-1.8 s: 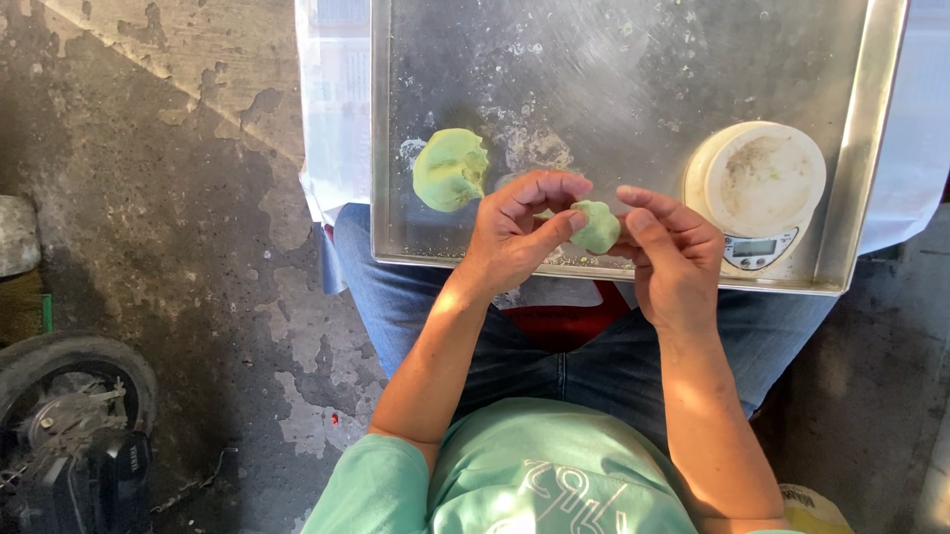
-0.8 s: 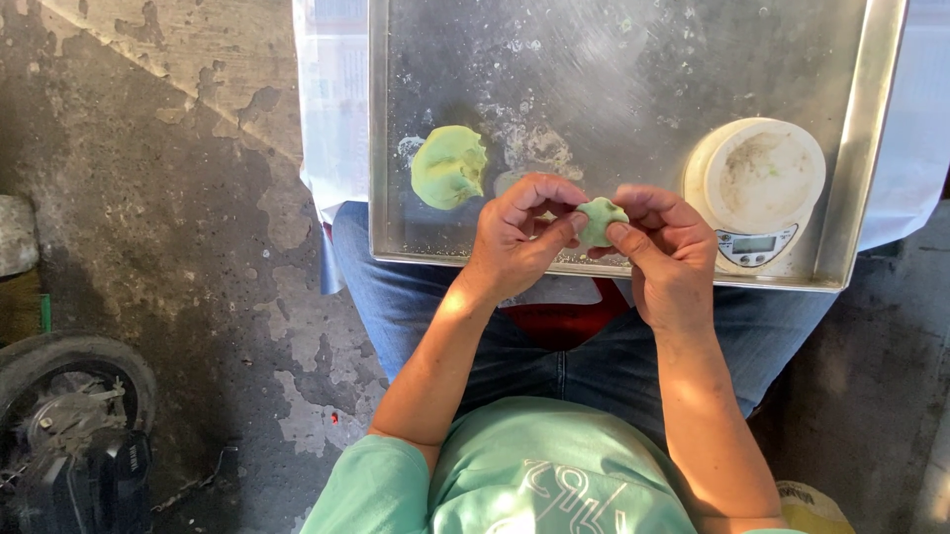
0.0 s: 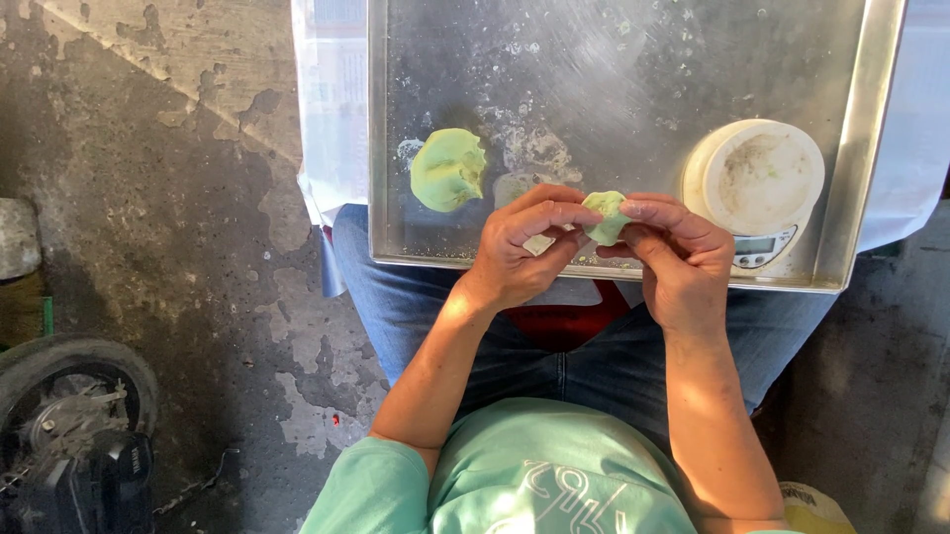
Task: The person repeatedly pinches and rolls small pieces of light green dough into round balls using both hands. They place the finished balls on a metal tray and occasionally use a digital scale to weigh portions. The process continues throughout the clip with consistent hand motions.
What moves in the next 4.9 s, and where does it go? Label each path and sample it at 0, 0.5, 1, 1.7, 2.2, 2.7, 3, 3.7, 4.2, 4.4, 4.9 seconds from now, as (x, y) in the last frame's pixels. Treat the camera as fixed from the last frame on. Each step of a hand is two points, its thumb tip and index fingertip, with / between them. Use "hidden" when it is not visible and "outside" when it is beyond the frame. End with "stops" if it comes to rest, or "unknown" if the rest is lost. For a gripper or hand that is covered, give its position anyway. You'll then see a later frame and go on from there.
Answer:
small light green dough piece: (604, 218) (605, 221) (606, 223) (610, 234) (607, 240) (613, 242) (610, 243) (619, 244) (608, 245) (610, 241) (621, 234)
left hand: (586, 230)/(597, 217) (588, 230)/(591, 217) (586, 234)/(590, 208) (596, 241)/(600, 215) (598, 240)/(610, 221) (597, 245)/(601, 236) (592, 240)/(598, 239) (596, 245)/(597, 237) (606, 246)/(602, 218) (604, 244)/(600, 226) (606, 242)/(615, 233)
right hand: (627, 229)/(628, 213) (612, 240)/(626, 219) (613, 241)/(626, 227) (614, 248)/(626, 238) (608, 247)/(623, 236) (627, 253)/(657, 198) (615, 245)/(621, 235) (628, 246)/(634, 236) (617, 253)/(621, 241) (625, 249)/(628, 233) (626, 235)/(631, 223)

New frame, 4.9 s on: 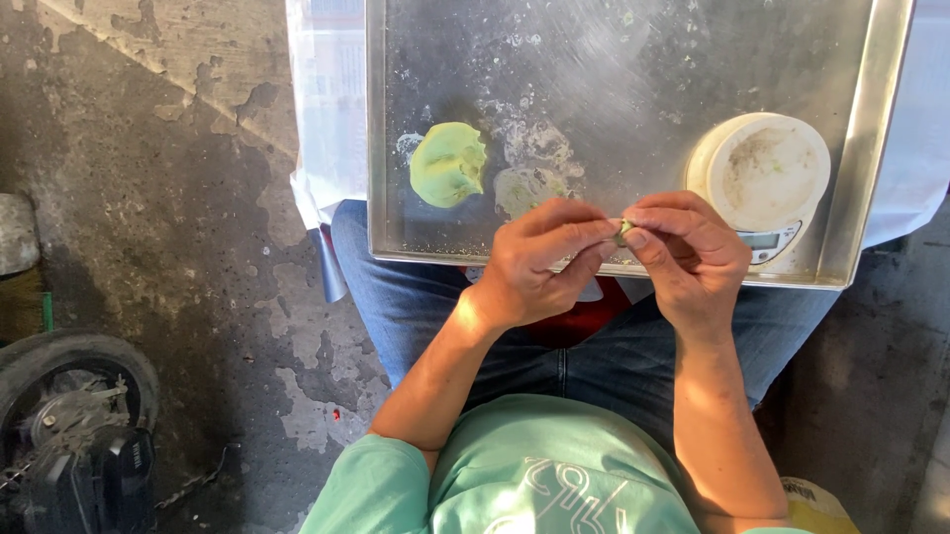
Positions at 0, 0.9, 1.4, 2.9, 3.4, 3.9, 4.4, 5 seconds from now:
small light green dough piece: (623, 231) (620, 236) (617, 231) (614, 228) (610, 233) (612, 226) (606, 219) (642, 207)
left hand: (608, 239)/(617, 230) (600, 232)/(608, 230) (607, 229)/(611, 232) (598, 225)/(602, 228) (602, 225)/(605, 229) (587, 227)/(599, 226) (585, 216)/(596, 214) (614, 253)/(636, 226)
right hand: (628, 232)/(633, 219) (624, 243)/(624, 221) (607, 249)/(619, 224) (605, 243)/(624, 224) (600, 247)/(629, 203) (606, 242)/(642, 183) (604, 231)/(632, 174) (637, 213)/(642, 190)

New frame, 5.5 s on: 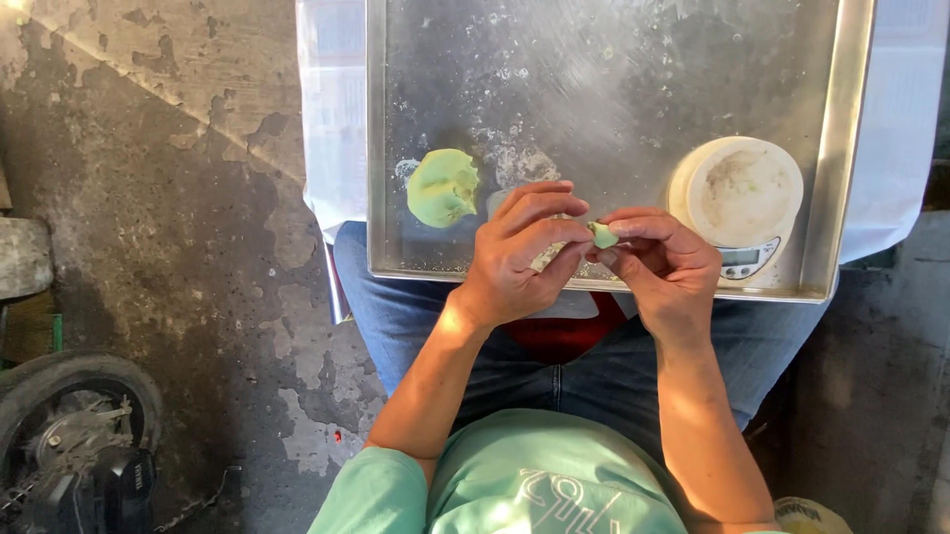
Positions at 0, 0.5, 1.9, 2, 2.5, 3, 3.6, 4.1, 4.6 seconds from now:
left hand: (592, 237)/(590, 234) (590, 240)/(592, 229) (594, 245)/(594, 245) (592, 243)/(592, 243) (579, 239)/(588, 237) (585, 247)/(592, 242) (570, 241)/(574, 238) (567, 239)/(574, 229) (596, 245)/(595, 243)
right hand: (594, 254)/(612, 233) (601, 253)/(612, 238) (594, 257)/(632, 201) (594, 256)/(633, 195) (590, 258)/(638, 184) (587, 263)/(640, 183) (603, 253)/(651, 179) (616, 254)/(671, 183) (618, 257)/(656, 186)

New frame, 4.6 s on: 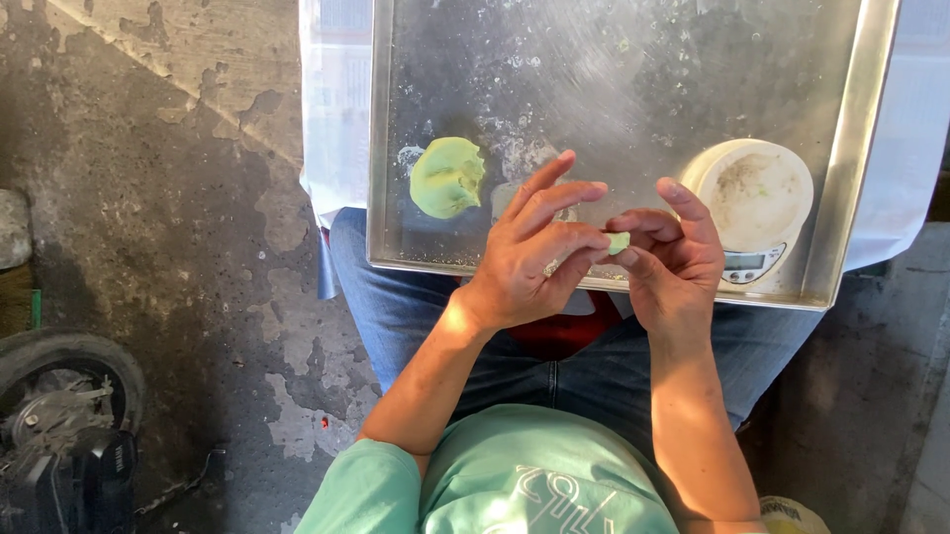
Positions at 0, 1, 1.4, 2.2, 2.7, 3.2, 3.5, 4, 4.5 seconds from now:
small light green dough piece: (616, 242) (611, 235) hidden hidden hidden (638, 349) (651, 346) hidden hidden
left hand: (608, 243)/(608, 241) (598, 228)/(597, 229) (551, 224)/(568, 100) (497, 273)/(597, 152) (502, 228)/(596, 123) (533, 307)/(666, 185) (524, 298)/(676, 173) (515, 255)/(652, 125) (543, 196)/(654, 109)
right hand: (625, 256)/(669, 184) (627, 235)/(624, 226) (578, 278)/(574, 236) (593, 453)/(596, 274) (529, 470)/(526, 296) (605, 422)/(663, 257) (606, 413)/(672, 235) (570, 451)/(605, 258) (565, 476)/(569, 285)

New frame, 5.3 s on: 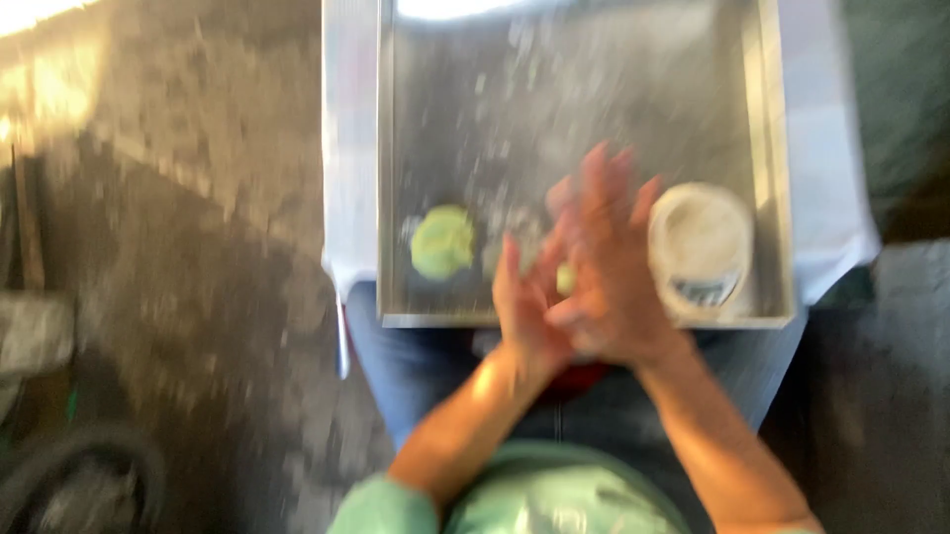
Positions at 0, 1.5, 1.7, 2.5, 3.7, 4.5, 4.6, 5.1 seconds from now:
small light green dough piece: hidden hidden hidden (512, 262) (680, 222) (562, 237) (564, 241) (583, 245)
left hand: (512, 239)/(576, 215) (444, 258)/(432, 229) (448, 260)/(436, 231) (448, 255)/(444, 228) (478, 254)/(469, 248) (564, 246)/(560, 229) (558, 246)/(557, 229) (568, 245)/(575, 253)
right hand: (559, 324)/(571, 179) (482, 272)/(482, 249) (461, 277)/(464, 244) (510, 266)/(514, 261) (685, 225)/(680, 216) (560, 242)/(562, 237) (562, 254)/(570, 235) (586, 251)/(585, 246)

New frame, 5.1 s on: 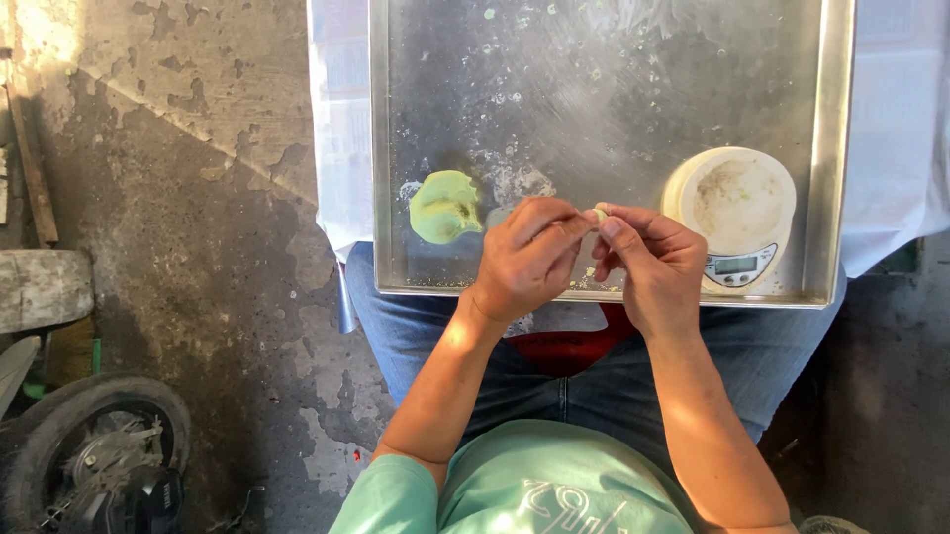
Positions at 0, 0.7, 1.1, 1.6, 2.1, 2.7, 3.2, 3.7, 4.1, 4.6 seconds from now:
small light green dough piece: (600, 217) (597, 233) (591, 230) (596, 224) (590, 228) (590, 239) (593, 239) (594, 239) (602, 245) (593, 240)
left hand: (583, 218)/(590, 228) (590, 242)/(594, 222) (590, 239)/(588, 217) (593, 230)/(597, 210) (583, 232)/(587, 210) (585, 238)/(587, 220) (585, 241)/(582, 230) (588, 239)/(588, 221) (594, 242)/(594, 231) (586, 245)/(586, 227)
right hand: (604, 223)/(602, 216) (612, 228)/(598, 232) (612, 220)/(591, 233) (600, 235)/(607, 222) (577, 236)/(603, 230) (590, 245)/(595, 237) (595, 248)/(603, 228) (596, 243)/(601, 234) (602, 253)/(605, 237) (592, 250)/(603, 235)

